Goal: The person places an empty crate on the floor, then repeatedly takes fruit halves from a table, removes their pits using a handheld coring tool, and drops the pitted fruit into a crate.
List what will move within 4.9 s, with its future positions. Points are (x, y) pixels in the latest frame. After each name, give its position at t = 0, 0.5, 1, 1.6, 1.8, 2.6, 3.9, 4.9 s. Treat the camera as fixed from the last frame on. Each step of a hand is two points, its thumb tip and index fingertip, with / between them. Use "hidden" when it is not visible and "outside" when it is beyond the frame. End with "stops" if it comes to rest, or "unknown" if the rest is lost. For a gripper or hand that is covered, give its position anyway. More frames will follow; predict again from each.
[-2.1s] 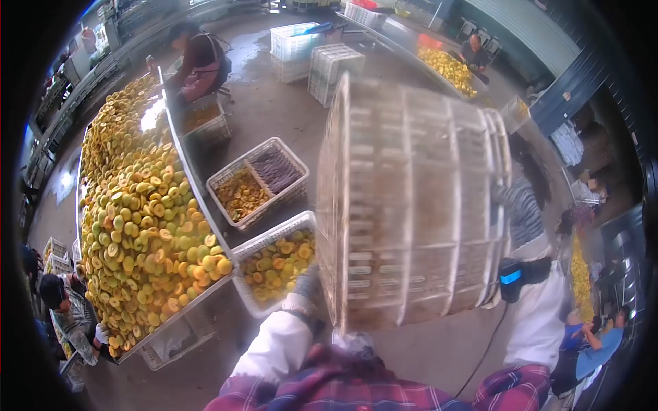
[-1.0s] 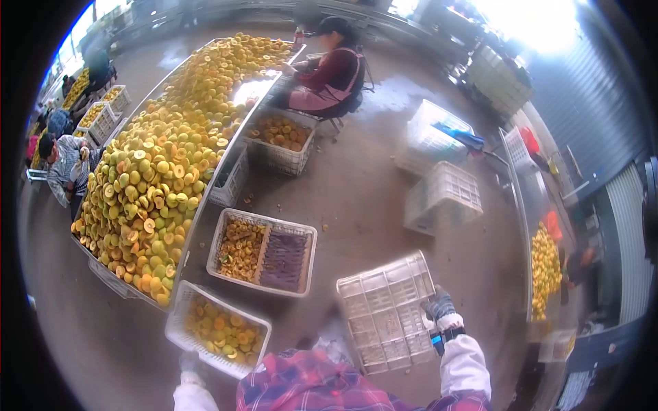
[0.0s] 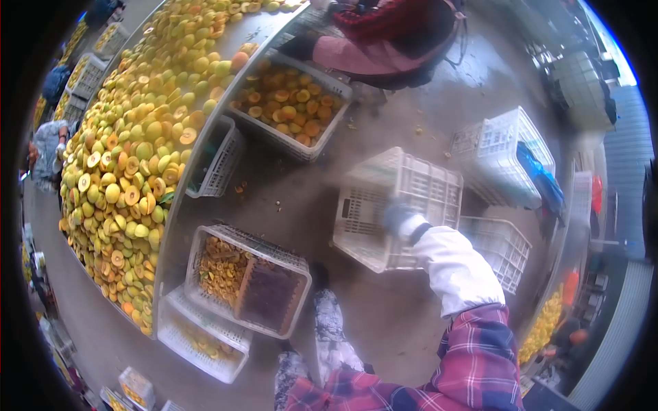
empty white plastic crate: (392, 249) (370, 228) (344, 217) stops
handheld coring tool: hidden hidden hidden hidden hidden (209, 269) (195, 288) (202, 288)
yellow peach half: hidden hidden hidden (124, 262) (129, 271) (153, 302) (194, 284) (193, 289)

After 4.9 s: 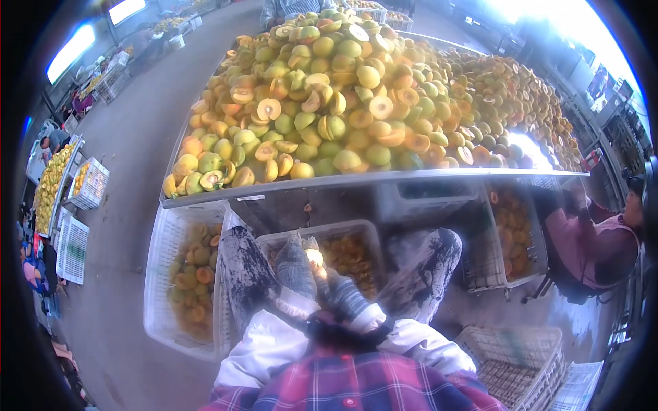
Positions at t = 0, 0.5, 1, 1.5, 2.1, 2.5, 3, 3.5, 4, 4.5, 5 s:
handheld coring tool: (319, 270) (330, 273) (316, 272) (315, 264) (306, 275) (320, 272) (315, 283) (320, 268) (316, 275) (315, 257) (318, 265)
yellow peach half: (314, 258) (329, 258) (313, 254) (312, 251) (305, 266) (223, 271) hidden hidden hidden hidden hidden
yellow peach half: hidden hidden hidden hidden hidden hidden hidden (274, 162) (286, 242) (306, 250) (310, 259)
left hand: (292, 229)/(306, 235) (314, 217)/(325, 236) (298, 222)/(315, 242) (303, 222)/(313, 229) (291, 224)/(308, 239) (200, 244)/(222, 254) (287, 161)/(302, 151) (270, 152)/(271, 154) (266, 227)/(287, 226) (310, 238)/(302, 230) (293, 246)/(296, 247)
right hand: (320, 272)/(313, 278) (328, 271)/(319, 281) (312, 278)/(311, 283) (315, 283)/(307, 278) (310, 274)/(301, 288) (312, 298)/(311, 303) (314, 281)/(325, 300) (321, 275)/(320, 282) (316, 287)/(311, 284) (311, 269)/(311, 269) (315, 276)/(315, 278)

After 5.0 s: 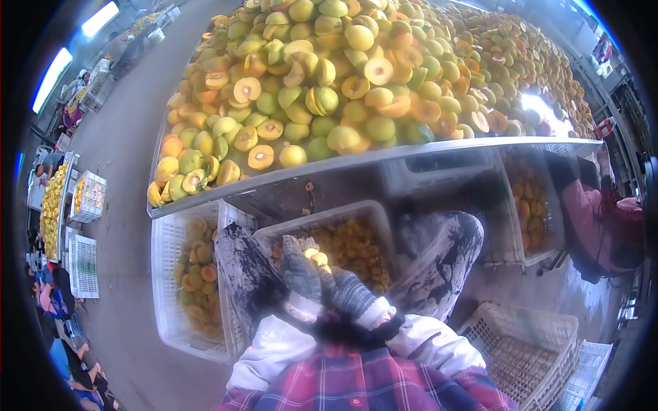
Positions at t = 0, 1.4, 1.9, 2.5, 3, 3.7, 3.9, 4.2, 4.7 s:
handheld coring tool: (321, 262) (313, 283) (329, 275) (310, 264) (307, 266) (318, 268) (314, 268) (302, 270) (310, 278)
yellow peach half: (261, 156) (261, 156) (261, 156) (288, 247) (297, 258) (312, 257) (307, 257) (294, 264) hidden
left hand: (291, 243)/(296, 243) (179, 225)/(170, 223) (282, 147)/(268, 129) (270, 235)/(283, 230) (275, 242)/(293, 242) (294, 223)/(317, 238) (285, 224)/(309, 237) (268, 249)/(283, 233) (262, 159)/(247, 147)
right hand: (318, 277)/(319, 276) (318, 305)/(311, 292) (321, 280)/(324, 285) (308, 273)/(315, 268) (305, 277)/(307, 269) (317, 275)/(312, 272) (319, 263)/(304, 278) (312, 273)/(300, 279) (308, 282)/(305, 288)

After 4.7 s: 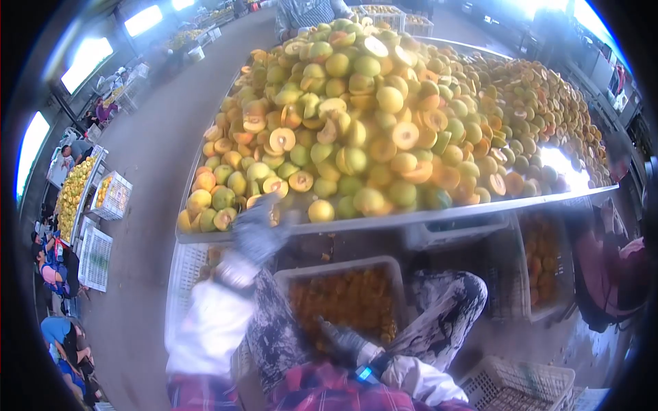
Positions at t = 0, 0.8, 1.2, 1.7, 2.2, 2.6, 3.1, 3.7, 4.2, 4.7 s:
handheld coring tool: (323, 322) (323, 305) (320, 303) (325, 301) (328, 303) (332, 321) (315, 321) (333, 333) (342, 319) (319, 303)
yellow peach half: (321, 211) (292, 280) (309, 299) (320, 295) (326, 295) (333, 313) (319, 311) hidden hidden hidden
yellow peach half: (275, 187) (275, 187) (275, 187) (275, 187) (275, 187) (275, 187) (275, 187) (275, 187) (287, 192) (304, 287)
left hand: (292, 215)/(280, 200) (269, 259)/(294, 258) (295, 279)/(310, 276) (303, 270)/(323, 280) (310, 273)/(324, 280) (332, 288)/(340, 302) (306, 276)/(323, 291) (260, 195)/(243, 176) (290, 198)/(287, 181) (285, 268)/(303, 260)
right hand: (320, 326)/(317, 330) (319, 324)/(322, 298) (319, 311)/(319, 299) (323, 320)/(320, 300) (328, 314)/(325, 308) (329, 329)/(320, 338) (318, 330)/(314, 348) (328, 331)/(331, 345) (337, 320)/(337, 319) (318, 319)/(319, 307)

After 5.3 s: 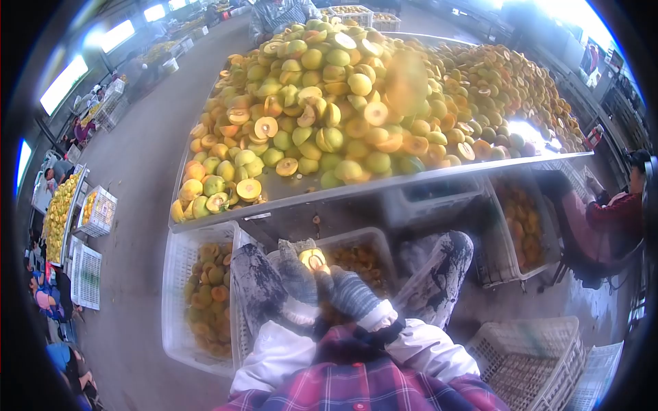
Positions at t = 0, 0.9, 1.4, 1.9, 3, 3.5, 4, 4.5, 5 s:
handheld coring tool: (319, 266) (319, 274) (320, 288) (322, 312) (334, 256) (317, 261) (338, 284) (327, 272) (338, 288)
yellow peach half: (311, 259) (317, 260) (325, 277) (260, 280) hidden hidden hidden hidden hidden
yellow peach half: (287, 166) (287, 166) (287, 166) (287, 166) (285, 217) (312, 252) (336, 278) (323, 263) (332, 279)
left hand: (281, 239)/(296, 239) (290, 220)/(321, 243) (299, 231)/(334, 258) (233, 264)/(233, 261) (269, 190)/(292, 197) (297, 239)/(306, 234) (329, 243)/(340, 257) (304, 253)/(322, 254) (319, 254)/(327, 266)
right hand: (315, 284)/(319, 274) (320, 278)/(317, 289) (322, 290)/(310, 300) (316, 324)/(310, 305) (336, 260)/(330, 257) (321, 275)/(315, 259) (338, 288)/(342, 273) (324, 282)/(321, 286) (335, 289)/(329, 305)

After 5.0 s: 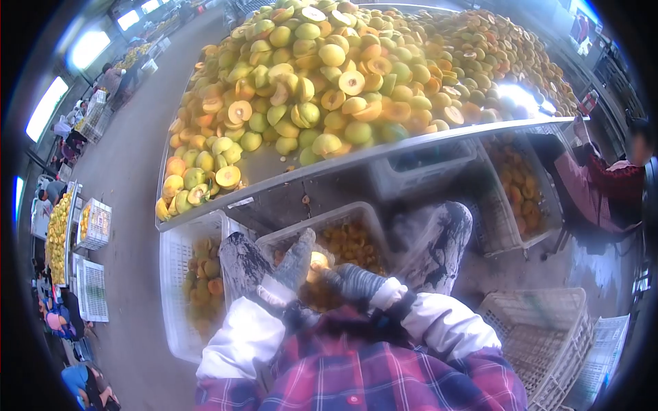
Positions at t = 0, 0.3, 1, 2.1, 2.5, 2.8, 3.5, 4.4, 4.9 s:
handheld coring tool: (324, 270) (313, 272) (324, 293) (302, 245) (303, 250) (307, 253) (312, 258) (319, 270) (314, 271)
yellow peach half: hidden hidden hidden (273, 229) (293, 244) (299, 245) (308, 249) (311, 258) (311, 256)
left hand: (302, 235)/(312, 248) (290, 220)/(310, 243) (207, 230)/(212, 238) (261, 221)/(267, 212) (273, 231)/(286, 229) (274, 234)/(298, 232) (294, 235)/(308, 233) (295, 244)/(309, 245) (305, 241)/(311, 243)
right hand: (320, 272)/(317, 288) (319, 270)/(320, 289) (323, 289)/(331, 303) (303, 250)/(299, 247) (304, 265)/(298, 256) (315, 280)/(307, 250) (314, 266)/(309, 266) (315, 283)/(314, 268) (314, 299)/(303, 280)

